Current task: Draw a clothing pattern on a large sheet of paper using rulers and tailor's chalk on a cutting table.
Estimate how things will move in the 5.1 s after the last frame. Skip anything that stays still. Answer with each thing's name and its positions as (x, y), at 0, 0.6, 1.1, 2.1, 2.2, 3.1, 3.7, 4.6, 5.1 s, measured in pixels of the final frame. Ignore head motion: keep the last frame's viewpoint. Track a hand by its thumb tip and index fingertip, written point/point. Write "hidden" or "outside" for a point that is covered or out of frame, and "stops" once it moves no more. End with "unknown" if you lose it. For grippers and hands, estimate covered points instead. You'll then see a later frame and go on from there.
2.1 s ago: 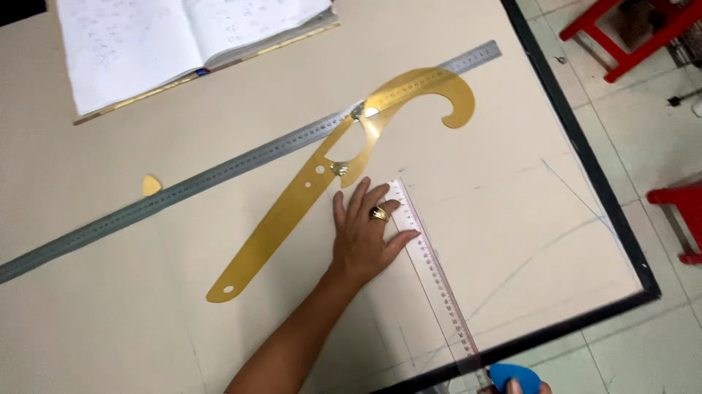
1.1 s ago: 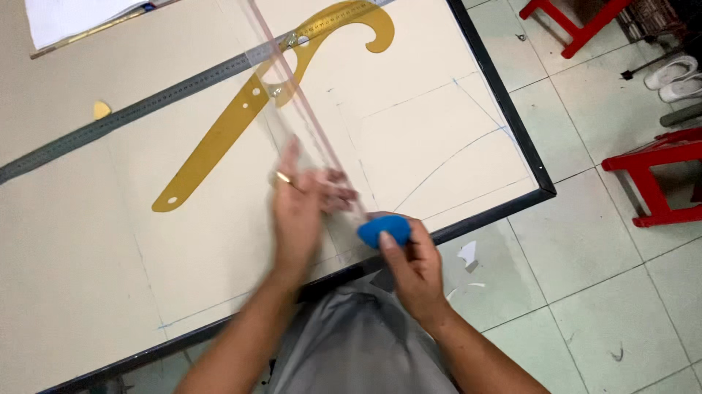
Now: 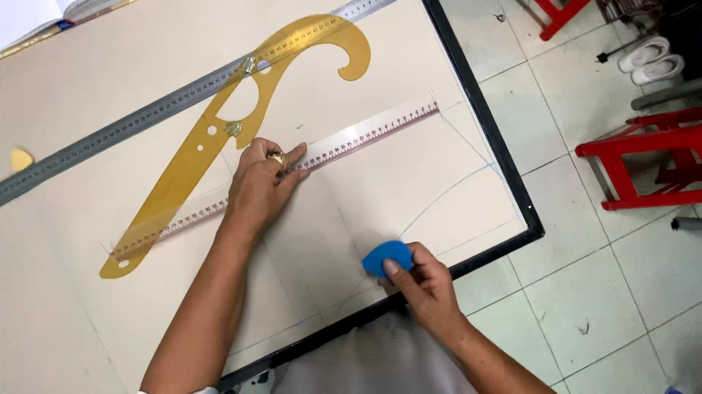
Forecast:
blue tailor's chalk: (388, 259) (348, 272) (351, 248) (374, 224) (372, 224) (375, 171) stops
right hand: (390, 266)/(385, 260) (348, 283)/(363, 287) (351, 257)/(371, 264) (371, 234)/(380, 238) (364, 233)/(376, 239) (369, 176)/(385, 180) stops

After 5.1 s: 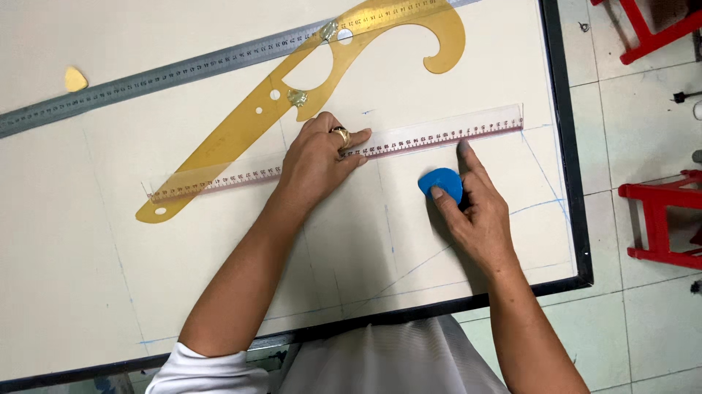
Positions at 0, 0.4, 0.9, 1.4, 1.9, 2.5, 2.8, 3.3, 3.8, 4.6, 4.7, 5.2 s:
clear plastic ruler with red markings: (335, 154) (335, 155) (335, 154) (332, 155) (332, 154) (332, 154) (332, 154) (333, 152) (322, 143) (264, 186) (253, 192) (252, 188)
blue tailor's chalk: (441, 186) (440, 186) (441, 186) (471, 168) (500, 145) (486, 149) (468, 168) (434, 164) (451, 228) (458, 308) (460, 310) (478, 279)
left hand: (357, 160)/(366, 134) (358, 159)/(367, 133) (357, 159)/(366, 134) (356, 158)/(366, 133) (355, 160)/(365, 134) (355, 158)/(364, 133) (355, 159)/(365, 133) (354, 158)/(363, 131) (347, 140)/(349, 108) (288, 165)/(287, 164) (285, 174)/(281, 176) (302, 171)/(287, 173)
right hand: (432, 191)/(446, 195) (432, 191)/(445, 194) (432, 191)/(445, 193) (465, 172)/(475, 186) (498, 148)/(506, 161) (485, 153)/(494, 164) (455, 178)/(469, 183) (432, 166)/(442, 175) (445, 238)/(458, 242) (452, 312)/(453, 321) (453, 313)/(453, 321) (470, 284)/(471, 292)

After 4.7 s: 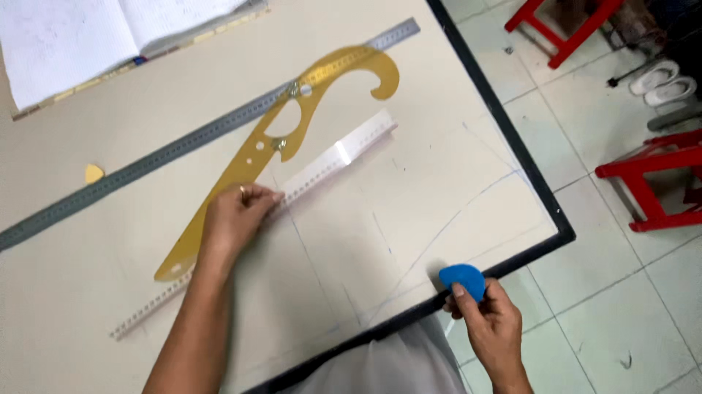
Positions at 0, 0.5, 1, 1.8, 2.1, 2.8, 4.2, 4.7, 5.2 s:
clear plastic ruler with red markings: (254, 219) (253, 218) (252, 209) (245, 213) (246, 76) (403, 174) (366, 335) (441, 382) (436, 388)
blue tailor's chalk: (463, 282) (469, 251) (433, 148) (415, 154) (510, 182) (419, 150) (410, 210) (429, 270) (451, 305)
left hand: (279, 197)/(276, 201) (293, 194)/(281, 201) (290, 189)/(277, 193) (292, 190)/(276, 195) (238, 77)/(234, 62) (398, 147)/(385, 147) (371, 326)/(371, 321) (420, 328)/(391, 320) (413, 321)/(388, 316)
right hand: (457, 286)/(460, 295) (463, 257)/(468, 264) (429, 153)/(439, 167) (411, 156)/(422, 164) (496, 187)/(509, 196) (415, 156)/(429, 161) (415, 217)/(398, 210) (438, 275)/(436, 270) (456, 315)/(453, 304)

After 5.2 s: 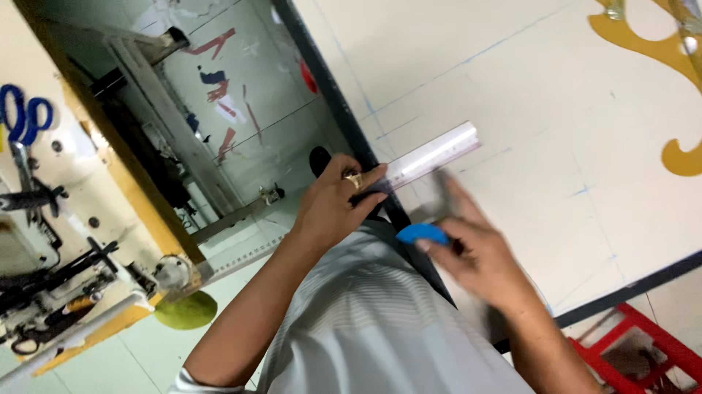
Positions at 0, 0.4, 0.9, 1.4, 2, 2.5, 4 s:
clear plastic ruler with red markings: (313, 221) (302, 227) (301, 226) (292, 240) (280, 195) (261, 161) outside
blue tailor's chalk: (423, 234) (436, 214) (435, 212) (500, 154) (555, 198) (510, 147) (472, 185)
left hand: (380, 195)/(381, 167) (376, 198)/(379, 170) (374, 199)/(378, 171) (374, 200)/(380, 174) (361, 170)/(356, 140) (341, 128)/(343, 101) outside
right hand: (414, 240)/(424, 237) (434, 220)/(448, 221) (434, 219)/(446, 221) (496, 160)/(507, 177) (547, 203)/(558, 222) (503, 155)/(511, 175) (466, 191)/(481, 161)

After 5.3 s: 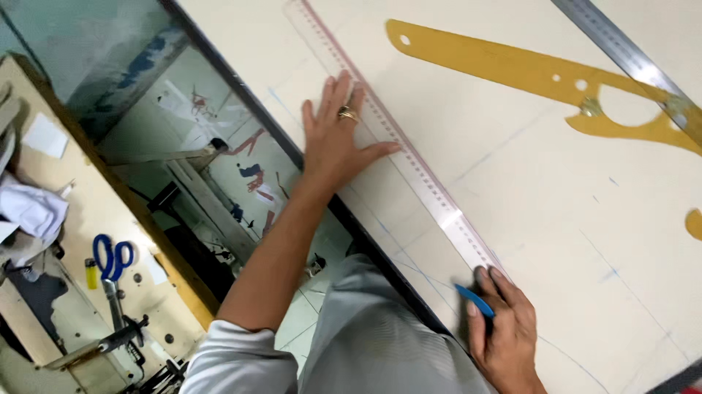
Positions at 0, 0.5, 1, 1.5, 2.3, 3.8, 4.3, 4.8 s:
clear plastic ruler with red markings: (399, 155) (393, 146) (383, 129) (384, 127) (404, 168) (397, 183) (395, 182) (339, 185)
blue tailor's chalk: (475, 300) (485, 212) (341, 11) (371, 61) (573, 303) hidden hidden (482, 286)
left hand: (401, 146)/(358, 81) (402, 147)/(358, 85) (396, 142)/(355, 84) (401, 145)/(358, 87) (400, 151)/(356, 88) (325, 57)/(311, 57) (320, 53)/(301, 59) (231, 72)/(240, 84)
right hand: (473, 303)/(480, 286) (484, 215)/(491, 226) (341, 21)/(360, 32) (372, 67)/(392, 72) (569, 318)/(585, 321) unknown

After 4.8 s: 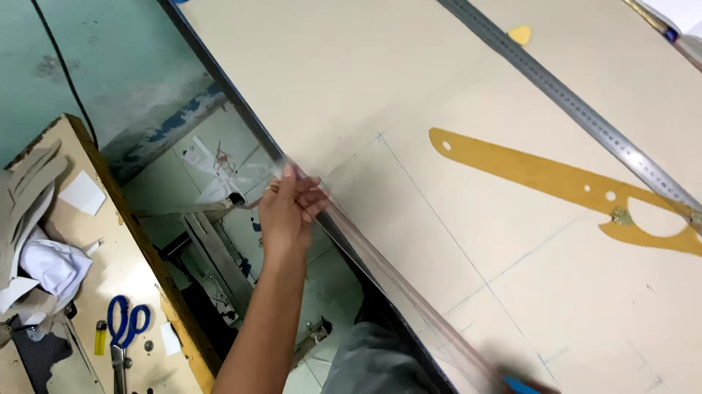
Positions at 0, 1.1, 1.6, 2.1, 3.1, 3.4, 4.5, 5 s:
clear plastic ruler with red markings: (378, 271) (352, 354) (352, 356) (353, 359) (352, 365) (342, 354) (435, 259) (435, 251)
blue tailor's chalk: (520, 384) (558, 323) (542, 285) (514, 280) (499, 299) (492, 300) (559, 385) (547, 381)
left hand: (296, 171)/(301, 181) (423, 314)/(422, 289) (425, 316)/(423, 291) (426, 318)/(422, 292) (426, 318)/(422, 291) (406, 300)/(399, 276) (393, 188)/(378, 160) (401, 193)/(392, 164)
right hand: (507, 385)/(497, 370) (555, 324)/(555, 332) (537, 290)/(546, 312) (514, 285)/(526, 300) (496, 303)/(511, 317) (488, 304)/(501, 310) (558, 393)/(552, 385) (546, 390)/(543, 389)

